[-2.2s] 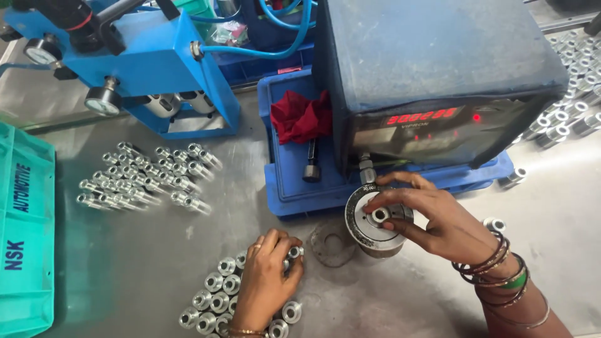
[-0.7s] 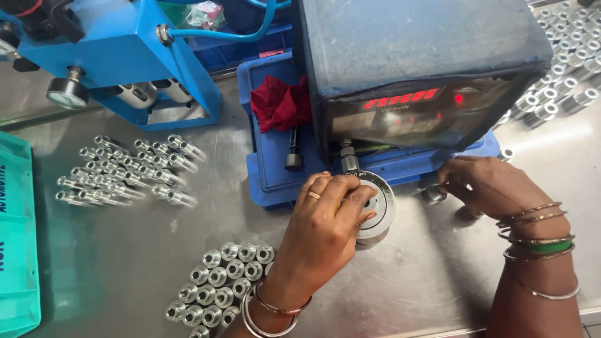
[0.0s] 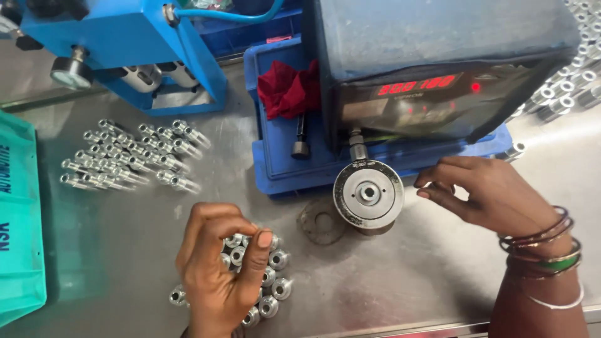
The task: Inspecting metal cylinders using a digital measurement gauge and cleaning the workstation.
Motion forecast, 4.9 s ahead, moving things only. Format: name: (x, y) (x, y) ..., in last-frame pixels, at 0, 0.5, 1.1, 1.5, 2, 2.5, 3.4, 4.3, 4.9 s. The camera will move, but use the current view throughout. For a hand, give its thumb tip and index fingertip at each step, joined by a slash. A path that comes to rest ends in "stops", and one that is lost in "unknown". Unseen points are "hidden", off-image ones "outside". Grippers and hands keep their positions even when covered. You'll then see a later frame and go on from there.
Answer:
small steel cylinder: (367, 193) (369, 190) (365, 191) (443, 201) (464, 216) (450, 220) stops
small steel cylinder: (282, 287) (284, 286) (285, 298) (295, 285) (371, 198) (368, 195) (364, 191) (426, 187) (422, 225)
small steel cylinder: hidden (268, 241) (268, 241) (268, 241) (268, 241) (268, 241) (267, 239) (357, 205) (370, 194)
left hand: (269, 227)/(252, 223) (285, 302)/(284, 280) (286, 302)/(286, 282) (290, 302)/(286, 284) (369, 204)/(377, 185) (364, 203)/(382, 181) (285, 269)/(284, 251) (360, 214)/(356, 192) (373, 208)/(369, 179)
right hand: (419, 197)/(421, 185) (366, 204)/(362, 181) (354, 203)/(367, 180) (446, 211)/(466, 186) (457, 216)/(468, 208) (434, 217)/(440, 212) (366, 204)/(364, 183) (431, 195)/(463, 197) (433, 213)/(441, 193)

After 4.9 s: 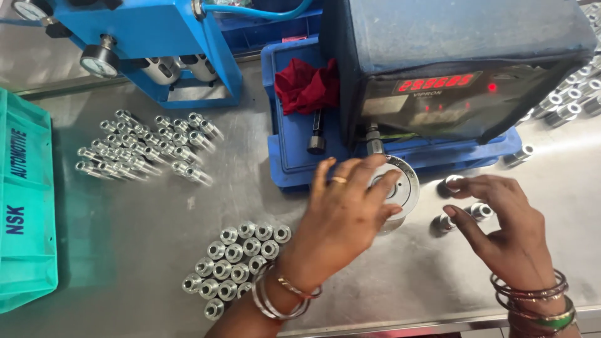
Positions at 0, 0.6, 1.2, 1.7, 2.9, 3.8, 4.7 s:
small steel cylinder: (390, 190) (382, 186) (386, 182) (431, 241) hidden (432, 241) (432, 241)
small steel cylinder: (282, 234) (283, 238) (335, 219) (384, 189) (379, 185) (433, 193) (419, 250)
small steel cylinder: hidden (278, 300) hidden hidden (280, 300) (367, 190) (384, 197)
left hand: (393, 203)/(390, 175) (288, 242)/(285, 229) (340, 224)/(332, 203) (399, 196)/(394, 174) (277, 308)/(283, 292) (370, 200)/(370, 179) (378, 193)/(391, 177)
right hand: (448, 211)/(457, 191) (386, 200)/(390, 181) (386, 194)/(411, 191) (436, 248)/(447, 238) (373, 199)/(388, 185) (443, 213)/(466, 213) (411, 220)/(420, 202)

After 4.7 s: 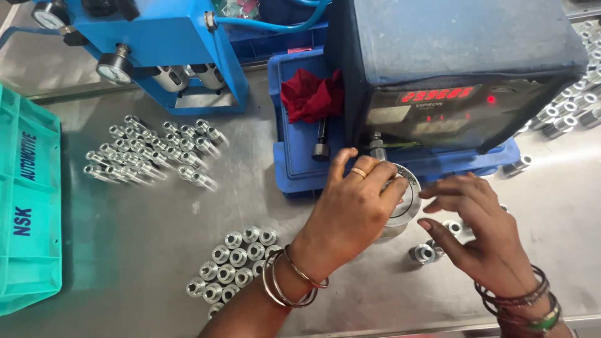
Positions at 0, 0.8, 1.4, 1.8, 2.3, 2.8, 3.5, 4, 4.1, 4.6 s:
small steel cylinder: (395, 199) (402, 186) (408, 190) (407, 195) (506, 241) (539, 264) stops
small steel cylinder: hidden (274, 253) (279, 252) (316, 224) (406, 189) (385, 188) (390, 190) (391, 191) (424, 186) (564, 240)
small steel cylinder: hidden hidden hidden hidden hidden hidden (294, 267) (310, 238) (342, 219) (407, 195)
left hand: (388, 196)/(401, 180) (273, 256)/(269, 238) (278, 261)/(278, 242) (317, 236)/(309, 215) (416, 201)/(413, 179) (335, 247)/(324, 233) (294, 275)/(290, 257) (309, 251)/(300, 231) (345, 230)/(337, 209) (415, 202)/(410, 180)
right hand: (420, 223)/(430, 205) (401, 201)/(394, 177) (398, 203)/(396, 184) (395, 202)/(404, 190) (509, 250)/(522, 234) (475, 227)/(486, 208) (389, 203)/(389, 184) (392, 200)/(410, 190) (424, 199)/(444, 194) (557, 237)/(564, 242)

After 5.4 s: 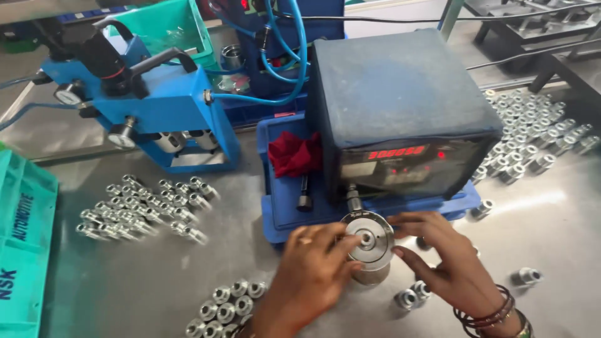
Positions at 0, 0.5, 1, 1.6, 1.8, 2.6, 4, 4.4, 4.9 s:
small steel cylinder: (365, 238) (372, 237) (363, 238) (416, 294) (408, 323) (416, 303) stops
small steel cylinder: hidden (270, 286) (263, 281) (378, 234) (378, 231) (370, 233) (396, 252) (394, 302) (397, 304)
small steel cylinder: hidden hidden hidden hidden hidden hidden (270, 252) (372, 231) (370, 233)
left hand: (361, 266)/(361, 240) (267, 293)/(268, 272) (271, 286)/(267, 273) (381, 244)/(376, 226) (387, 237)/(381, 218) (343, 237)/(342, 211) (273, 259)/(267, 246) (377, 242)/(372, 222) (304, 313)/(293, 293)
right hand: (402, 248)/(403, 227) (372, 249)/(372, 233) (371, 248)/(372, 234) (420, 306)/(442, 305) (412, 334)/(422, 328) (393, 252)/(394, 228) (400, 266)/(422, 262) (402, 309)/(404, 292) (383, 250)/(375, 228)

